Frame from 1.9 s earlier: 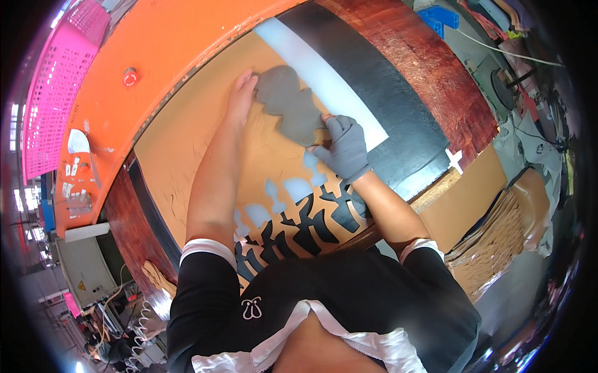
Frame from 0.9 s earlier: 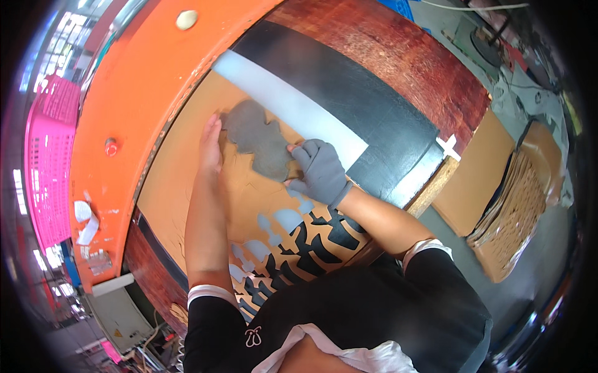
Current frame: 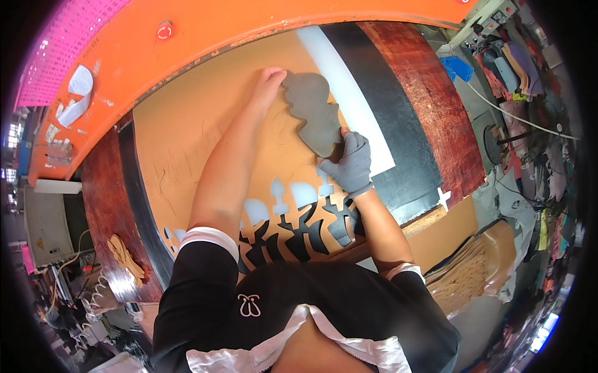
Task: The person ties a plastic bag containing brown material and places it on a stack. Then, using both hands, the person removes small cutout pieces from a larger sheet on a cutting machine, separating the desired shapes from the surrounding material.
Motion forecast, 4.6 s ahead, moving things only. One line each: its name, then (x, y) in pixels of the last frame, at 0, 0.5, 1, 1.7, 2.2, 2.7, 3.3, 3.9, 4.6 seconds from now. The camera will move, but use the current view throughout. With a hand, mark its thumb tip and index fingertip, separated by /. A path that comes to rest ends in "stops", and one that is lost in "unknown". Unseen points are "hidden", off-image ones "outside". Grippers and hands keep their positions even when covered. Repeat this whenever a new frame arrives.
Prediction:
gray shaped cutting die: (314, 113) (316, 112) (313, 110) (311, 107) (300, 106) (313, 103) stops
large tan sheet with cutouts: (262, 154) (262, 154) (262, 154) (262, 154) (262, 154) (258, 158) (240, 166) (257, 197) (296, 249)
red-brown wooden sliding table: (110, 210) (110, 210) (110, 210) (110, 210) (110, 210) (110, 210) (103, 219) (117, 256) (147, 307)
left hand: (284, 71)/(283, 71) (288, 71)/(283, 67) (285, 72)/(278, 66) (281, 71)/(273, 65) (273, 80)/(263, 70) (271, 240)/(274, 223) (253, 272)/(250, 265) (249, 263)/(245, 262) (238, 272)/(237, 274)
right hand: (322, 160)/(343, 130) (328, 162)/(344, 130) (325, 158)/(340, 128) (328, 151)/(345, 122) (364, 134)/(363, 124) (370, 129)/(366, 120) (370, 221)/(370, 218) (362, 212)/(363, 210) (350, 242)/(355, 235)

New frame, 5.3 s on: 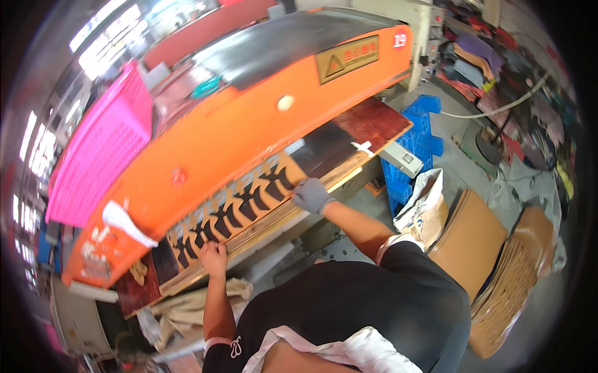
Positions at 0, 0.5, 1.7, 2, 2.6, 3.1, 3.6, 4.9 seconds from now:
gray shaped cutting die: (246, 123) (246, 123) (397, 195) (398, 205) stops
large tan sheet with cutouts: (234, 205) (245, 255) (275, 281) (271, 274) (252, 284) (246, 281) stops
red-brown wooden sliding table: (136, 284) (143, 301) (160, 326) stops
bunch of tan cutout pieces: hidden hidden hidden hidden (222, 297) (221, 298) (230, 294) (242, 269)
left hand: (220, 245)/(217, 248) (273, 310)/(271, 314) (326, 290)/(311, 271) (240, 304)/(223, 296) (210, 296)/(213, 290) (213, 301)/(216, 293) (211, 305)/(207, 298) (229, 273)/(232, 276)
right hand: (293, 197)/(299, 197) (326, 227)/(331, 211) (384, 230)/(390, 207) (348, 258)/(350, 237) (235, 310)/(233, 289) (214, 307)/(219, 296) (223, 285)/(222, 288) (243, 273)/(249, 271)

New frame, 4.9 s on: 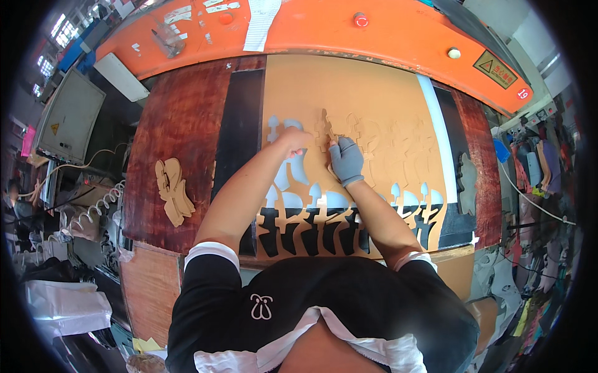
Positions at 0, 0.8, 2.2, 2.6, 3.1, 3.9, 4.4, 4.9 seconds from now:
bunch of tan cutout pieces: (326, 140) (322, 144) (376, 138) (362, 143) (352, 145) (443, 157) (403, 153) (394, 149)
left hand: (308, 136)/(305, 140) (314, 129)/(314, 128) (357, 145)/(353, 145) (354, 146)/(354, 147) (345, 142)/(348, 144) (330, 139)/(326, 123) (377, 146)/(370, 141) (385, 144)/(375, 147)
right hand: (332, 142)/(335, 146) (327, 134)/(329, 142) (381, 146)/(377, 147) (370, 152)/(372, 150) (349, 154)/(361, 150) (451, 162)/(445, 157) (407, 150)/(407, 155) (403, 152)/(400, 154)

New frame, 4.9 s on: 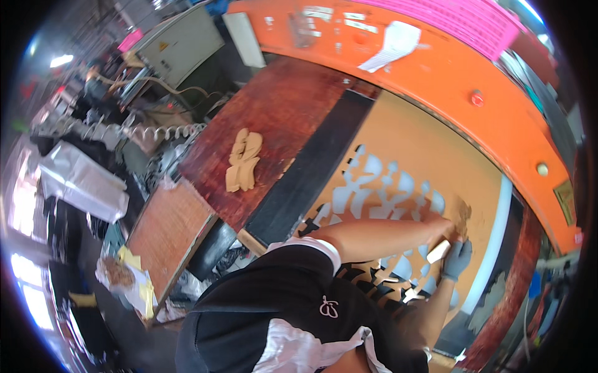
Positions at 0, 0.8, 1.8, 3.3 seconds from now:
large tan sheet with cutouts: (416, 205) (416, 205) (413, 199) (432, 227)
bunch of tan cutout pieces: (455, 231) (459, 225) (470, 228) (474, 216)
left hand: (449, 223)/(440, 221) (455, 228)/(457, 233) (444, 220)/(448, 202) (467, 215)/(467, 222)
right hand: (460, 239)/(457, 240) (457, 236)/(455, 234) (467, 236)/(465, 234) (466, 225)/(466, 232)

